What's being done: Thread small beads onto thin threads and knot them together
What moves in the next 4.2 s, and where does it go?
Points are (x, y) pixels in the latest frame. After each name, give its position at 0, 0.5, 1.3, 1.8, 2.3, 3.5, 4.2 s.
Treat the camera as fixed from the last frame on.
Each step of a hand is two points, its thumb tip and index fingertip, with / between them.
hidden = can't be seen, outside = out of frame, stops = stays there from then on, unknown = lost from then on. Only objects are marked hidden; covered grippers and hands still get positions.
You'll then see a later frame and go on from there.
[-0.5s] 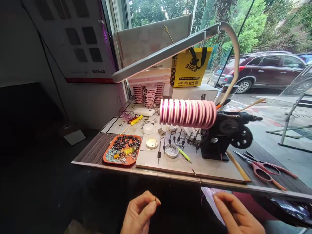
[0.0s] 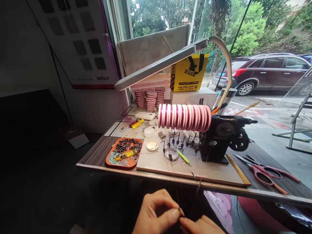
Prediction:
thin thread with small black beads: (179, 208) (172, 187) (177, 186) (178, 187) (172, 180) (181, 186) (175, 183)
left hand: (181, 213)/(183, 218) (172, 188)/(174, 192) (175, 188)/(180, 190) (176, 190)/(177, 198) (168, 183)/(171, 189) (180, 190)/(178, 190) (176, 189)/(175, 191)

